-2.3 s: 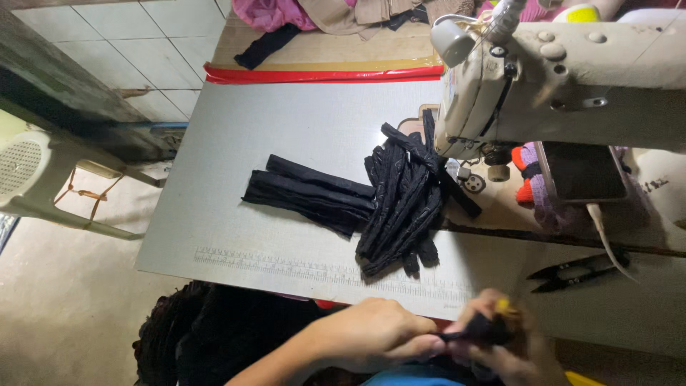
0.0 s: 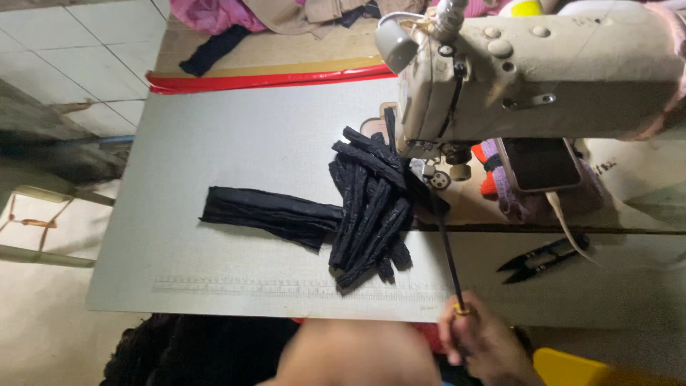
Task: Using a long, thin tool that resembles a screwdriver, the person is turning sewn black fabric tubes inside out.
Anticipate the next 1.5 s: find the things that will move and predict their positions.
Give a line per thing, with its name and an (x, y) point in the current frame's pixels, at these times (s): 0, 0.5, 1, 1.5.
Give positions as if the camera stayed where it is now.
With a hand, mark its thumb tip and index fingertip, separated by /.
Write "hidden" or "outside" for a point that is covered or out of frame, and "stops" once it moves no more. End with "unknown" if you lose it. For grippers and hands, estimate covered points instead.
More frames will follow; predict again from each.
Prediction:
yellow-handled screwdriver-like tool: (453, 273) (481, 260) (481, 254) (492, 252)
right hand: (451, 321)/(449, 330) (526, 291)/(532, 261) (529, 287)/(537, 255) (542, 273)/(539, 233)

